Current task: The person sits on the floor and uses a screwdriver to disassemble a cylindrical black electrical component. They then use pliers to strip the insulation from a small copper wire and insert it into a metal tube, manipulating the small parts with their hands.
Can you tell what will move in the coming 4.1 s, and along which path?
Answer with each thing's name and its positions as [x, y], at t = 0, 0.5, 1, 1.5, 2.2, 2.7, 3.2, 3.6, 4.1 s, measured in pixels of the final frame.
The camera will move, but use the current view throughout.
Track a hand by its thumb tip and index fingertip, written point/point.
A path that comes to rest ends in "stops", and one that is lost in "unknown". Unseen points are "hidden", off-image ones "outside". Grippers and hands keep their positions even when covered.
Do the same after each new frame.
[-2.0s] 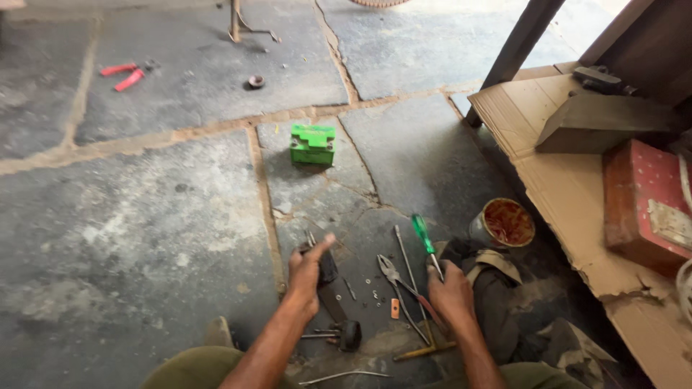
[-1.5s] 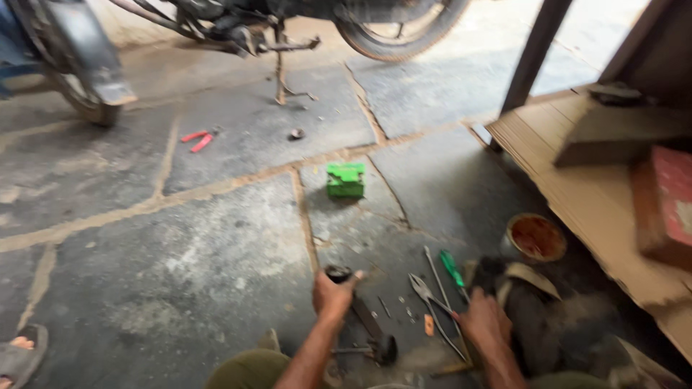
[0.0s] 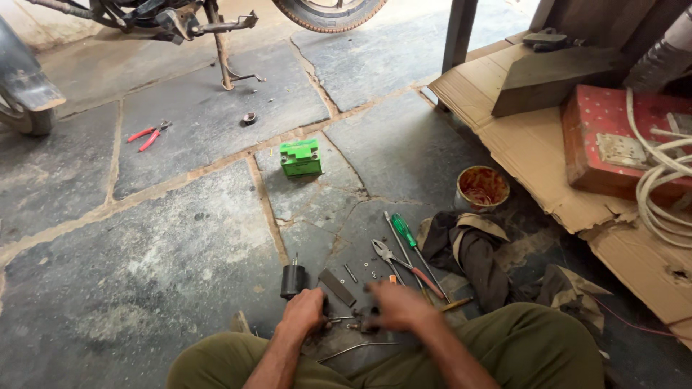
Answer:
long thin metal bolt: [339, 318] [334, 276] [327, 224] [305, 226] [313, 229] [332, 231] [338, 237] [339, 231] [335, 230]
long thin metal bolt: [333, 322] [316, 333] stops
long bent metal wire: [358, 346] [358, 346] [358, 346] [351, 360] [358, 250] [362, 246] [396, 257] [386, 225] [369, 229]
left hand: [325, 323]/[320, 308] [324, 300]/[322, 296] [323, 235]/[325, 231] [309, 216]/[320, 216] [318, 222]/[328, 229] [331, 229]/[337, 239] [335, 234]/[341, 239] [327, 230]/[332, 230] [322, 227]/[329, 226]
right hand: [374, 322]/[374, 289] [416, 277]/[427, 268] [397, 275]/[402, 264] [327, 372]/[325, 363] [353, 261]/[351, 257] [368, 244]/[358, 240] [364, 246]/[359, 240] [378, 235]/[377, 218] [371, 235]/[366, 218]

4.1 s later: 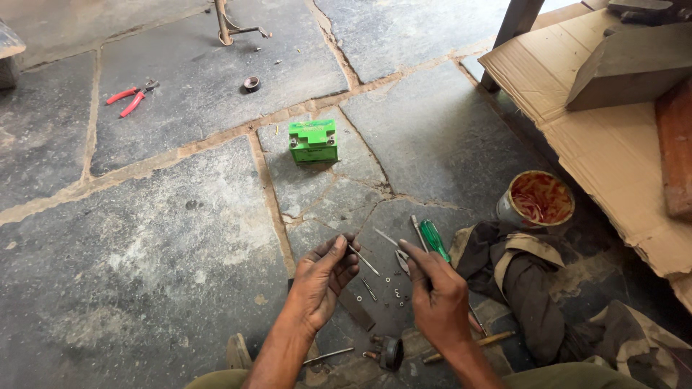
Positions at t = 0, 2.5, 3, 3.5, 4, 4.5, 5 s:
long thin metal bolt: [362, 258] hidden hidden hidden [425, 258] [425, 280] [421, 288]
long bent metal wire: [402, 251] hidden hidden hidden [397, 320] stops
dark camouflage rag: [519, 281] [519, 281] [519, 281] [519, 281] [519, 270] [489, 270] [484, 272]

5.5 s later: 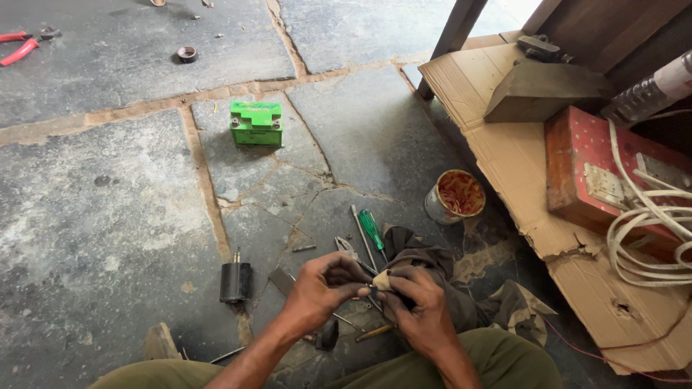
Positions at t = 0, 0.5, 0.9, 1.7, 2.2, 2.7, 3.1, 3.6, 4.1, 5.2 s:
long thin metal bolt: [369, 285] [367, 292] [363, 288] [271, 204] [309, 213] [317, 222] [318, 224] [332, 233] [340, 238] [354, 254]
dark camouflage rag: [422, 270] [418, 269] [420, 270] [435, 261] stops
small orange plate with a hole: [352, 293] [352, 293] [352, 293] [352, 293] [352, 293] [352, 292] [352, 249] [356, 238] [352, 240] [343, 246]
left hand: [364, 290]/[362, 277] [365, 297]/[365, 287] [364, 293]/[365, 283] [268, 215]/[286, 226] [291, 221]/[291, 220] [297, 223]/[295, 219] [297, 223]/[297, 222] [311, 230]/[311, 229] [319, 233]/[320, 232] [330, 241]/[335, 239]
right hand: [382, 295]/[382, 279] [380, 301]/[380, 284] [380, 298]/[379, 283] [520, 260]/[538, 269] [355, 306]/[344, 275] [357, 297]/[359, 280] [350, 266]/[356, 239] [350, 254]/[363, 227] [347, 259]/[357, 230] [341, 263]/[350, 235]

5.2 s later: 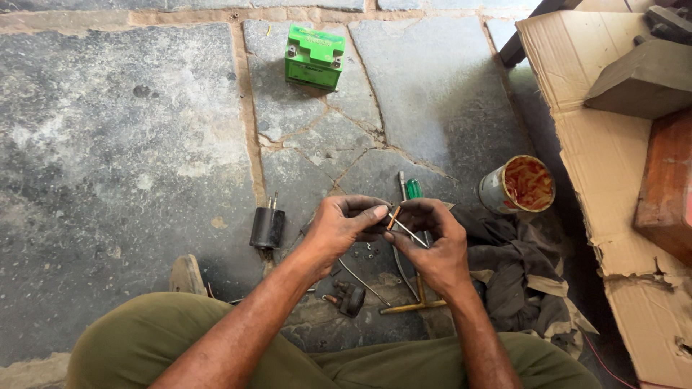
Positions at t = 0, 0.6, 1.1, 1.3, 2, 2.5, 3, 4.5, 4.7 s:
long thin metal bolt: [404, 228] [407, 226] [395, 213] [382, 197] [335, 188] [369, 200] [367, 202] [382, 215] [385, 218]
small orange plate with a hole: [394, 217] [394, 208] [380, 194] [365, 181] [349, 178] [360, 187] [356, 187] [370, 200] [375, 203]
left hand: [381, 209]/[384, 207] [391, 222]/[392, 204] [373, 205]/[376, 191] [356, 194]/[360, 183] [348, 188]/[350, 180] [357, 195]/[360, 188] [354, 192]/[352, 184] [367, 208]/[365, 197] [372, 213]/[372, 198]
right hand: [389, 236]/[405, 207] [391, 230]/[406, 201] [395, 224]/[402, 211] [403, 215]/[407, 207] [388, 247]/[366, 216] [380, 246]/[376, 230] [390, 222]/[396, 213] [383, 221]/[389, 207] [382, 220]/[388, 208]

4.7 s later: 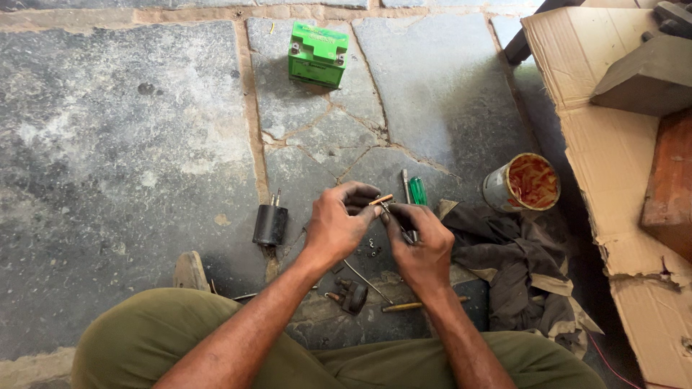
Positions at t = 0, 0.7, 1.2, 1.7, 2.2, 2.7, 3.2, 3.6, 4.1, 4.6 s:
long thin metal bolt: [390, 215] [399, 213] [402, 215] [402, 218] [364, 180] [369, 179] [370, 181] [371, 181] [370, 179] [381, 192]
small orange plate with a hole: [381, 200] [390, 201] [389, 203] [392, 201] [343, 169] [348, 165] [353, 169] [354, 168] [353, 167] [362, 176]
tiny metal washer: hidden hidden hidden hidden hidden [366, 243] [366, 243] [376, 230] [390, 212] [400, 200]
left hand: [377, 209]/[377, 194] [382, 203]/[389, 196] [382, 203]/[388, 199] [387, 206]/[389, 199] [339, 174]/[340, 169] [342, 172]/[345, 168] [349, 177]/[349, 172] [349, 177]/[348, 173] [348, 177]/[348, 171] [356, 184]/[356, 178]
right hand: [388, 216]/[393, 204] [392, 213]/[399, 201] [392, 214]/[399, 202] [392, 215]/[398, 202] [385, 239]/[389, 231] [376, 277]/[378, 267] [378, 253]/[374, 234] [383, 255]/[381, 243] [394, 218]/[396, 211] [401, 210]/[408, 197]

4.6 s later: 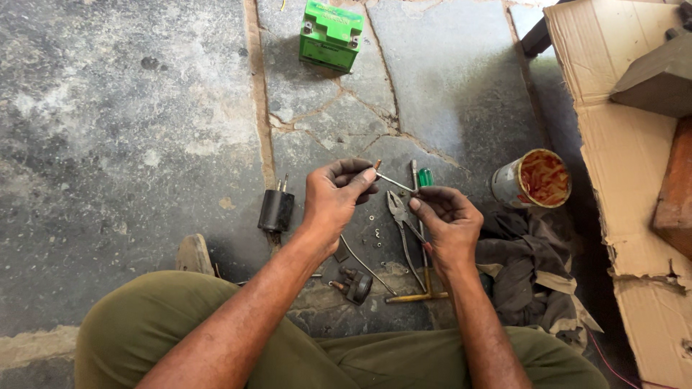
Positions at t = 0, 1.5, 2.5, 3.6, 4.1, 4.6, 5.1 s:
long thin metal bolt: [396, 184] [408, 197] [397, 183] [416, 209] [420, 208] stops
small orange plate with a hole: [377, 166] [392, 183] [379, 168] [401, 198] stops
left hand: [371, 174]/[371, 168] [382, 186]/[384, 182] [370, 173]/[372, 169] [393, 199]/[395, 192] [395, 201]/[396, 194] stops
right hand: [415, 204]/[423, 190] [413, 205]/[419, 195] [422, 196]/[422, 186] [405, 209]/[407, 199] [405, 207]/[408, 197] [404, 208]/[412, 194] [403, 207]/[406, 195]

